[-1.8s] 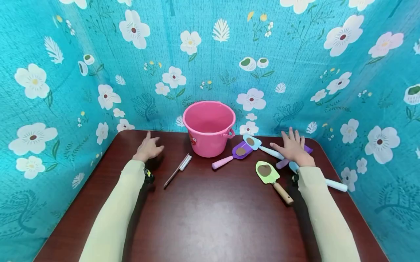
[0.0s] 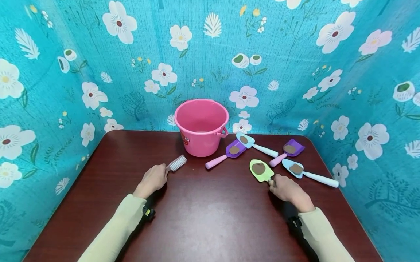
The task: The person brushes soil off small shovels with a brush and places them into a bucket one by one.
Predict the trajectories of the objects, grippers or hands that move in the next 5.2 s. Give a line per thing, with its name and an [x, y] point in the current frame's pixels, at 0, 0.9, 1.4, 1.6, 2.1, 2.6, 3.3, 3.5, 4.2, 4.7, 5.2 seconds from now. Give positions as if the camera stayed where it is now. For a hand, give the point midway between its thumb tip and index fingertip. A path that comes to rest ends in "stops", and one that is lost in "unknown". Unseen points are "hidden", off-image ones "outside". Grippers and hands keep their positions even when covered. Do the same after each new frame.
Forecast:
pink cleaning brush: [171, 168] [183, 160] [195, 156] [198, 154] [206, 158] [209, 164] [197, 158] [193, 155] [211, 162] [202, 158] [192, 155]
green shovel with wooden handle: [269, 180] [249, 168] [227, 163] [223, 162] stops
brown soil patch: [259, 169] [236, 161] [213, 159] [209, 157] [206, 153] [208, 155] hidden hidden [201, 155] [200, 151] [191, 147]
left hand: [169, 174] [180, 169] [193, 163] [197, 161] [206, 165] [210, 171] [196, 168] [192, 166] [211, 172] [202, 170] [191, 167]
right hand: [276, 188] [257, 175] [236, 170] [233, 169] [230, 169] [232, 171] [230, 169] stops

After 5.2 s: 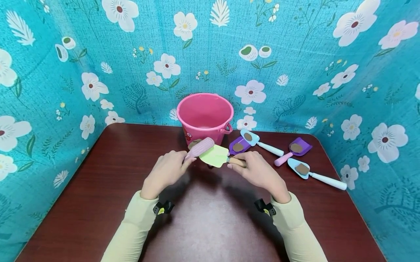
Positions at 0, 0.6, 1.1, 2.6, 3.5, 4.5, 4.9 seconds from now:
pink cleaning brush: [194, 152] [206, 157] [209, 158] [211, 158] [202, 152] [211, 157] [200, 151]
brown soil patch: [194, 144] [165, 139] stops
left hand: [194, 165] [205, 170] [207, 171] [210, 172] [200, 167] [211, 172] [200, 166]

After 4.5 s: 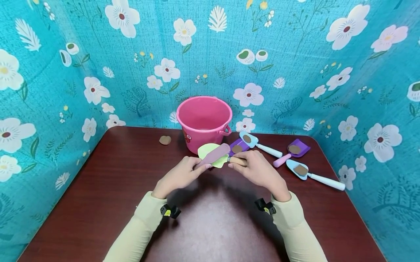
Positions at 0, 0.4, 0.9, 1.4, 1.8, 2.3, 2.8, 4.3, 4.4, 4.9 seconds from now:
pink cleaning brush: [210, 158] [199, 152] [190, 147] [192, 145] [199, 149] [215, 163] [212, 159] [215, 159] [214, 159] [205, 154]
left hand: [210, 172] [199, 166] [192, 160] [195, 159] [200, 164] [213, 175] [210, 171] [215, 173] [215, 173] [204, 167]
right hand: [234, 168] [237, 169] [233, 168] [235, 165] [233, 164] [234, 161] [236, 161] [234, 161] [234, 161] [240, 161]

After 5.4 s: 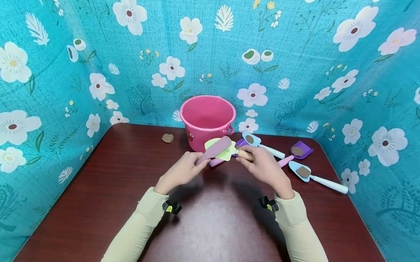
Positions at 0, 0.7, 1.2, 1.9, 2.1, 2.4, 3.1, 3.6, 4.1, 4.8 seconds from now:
pink cleaning brush: [210, 152] [214, 157] [206, 153] [217, 159] [208, 154] [202, 150] [213, 156] [201, 150] [191, 144] [195, 148]
green shovel with wooden handle: [234, 152] [232, 155] [234, 154] [233, 155] [234, 155] [235, 155] [233, 155] [235, 154] [242, 137] [222, 109]
left hand: [209, 166] [214, 170] [206, 167] [217, 172] [208, 167] [204, 164] [213, 170] [201, 163] [192, 158] [196, 161]
right hand: [241, 159] [239, 162] [244, 163] [241, 162] [246, 163] [245, 162] [240, 161] [243, 161] [251, 140] [228, 111]

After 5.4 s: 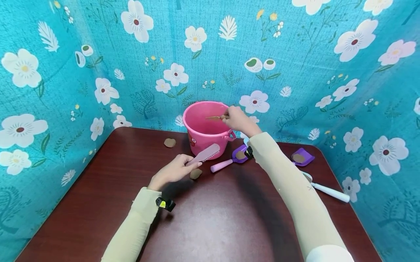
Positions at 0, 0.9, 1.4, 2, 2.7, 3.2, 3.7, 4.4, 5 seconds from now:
pink cleaning brush: [201, 156] [201, 156] [201, 156] [200, 154] [201, 156] [201, 156] [205, 161] [212, 166] [200, 156]
green shovel with wooden handle: [220, 118] [218, 130] [220, 132] [220, 132] hidden hidden hidden hidden hidden
purple shovel with pink handle: [233, 160] [233, 160] [233, 160] [232, 160] [238, 160] [248, 160] [235, 172] [234, 167] [241, 165]
brown soil patch: [240, 155] [240, 155] [240, 155] [237, 154] [235, 152] [239, 154] [223, 169] hidden hidden
left hand: [202, 170] [202, 170] [200, 170] [199, 168] [200, 170] [200, 170] [205, 174] [209, 178] [201, 169]
right hand: [225, 121] [221, 123] [228, 107] [237, 153] [241, 169] [256, 167] [247, 179] [243, 174] [248, 173]

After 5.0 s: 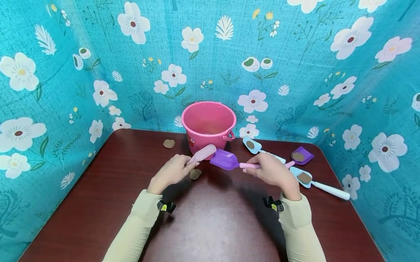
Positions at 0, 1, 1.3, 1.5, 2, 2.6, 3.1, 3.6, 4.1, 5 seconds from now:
pink cleaning brush: [198, 156] [214, 164] [205, 158] [204, 157] [218, 166] [210, 161] [206, 158] [214, 162] [212, 163] [221, 166]
left hand: [200, 169] [211, 177] [203, 172] [203, 171] [214, 179] [208, 175] [205, 173] [212, 177] [209, 176] [216, 180]

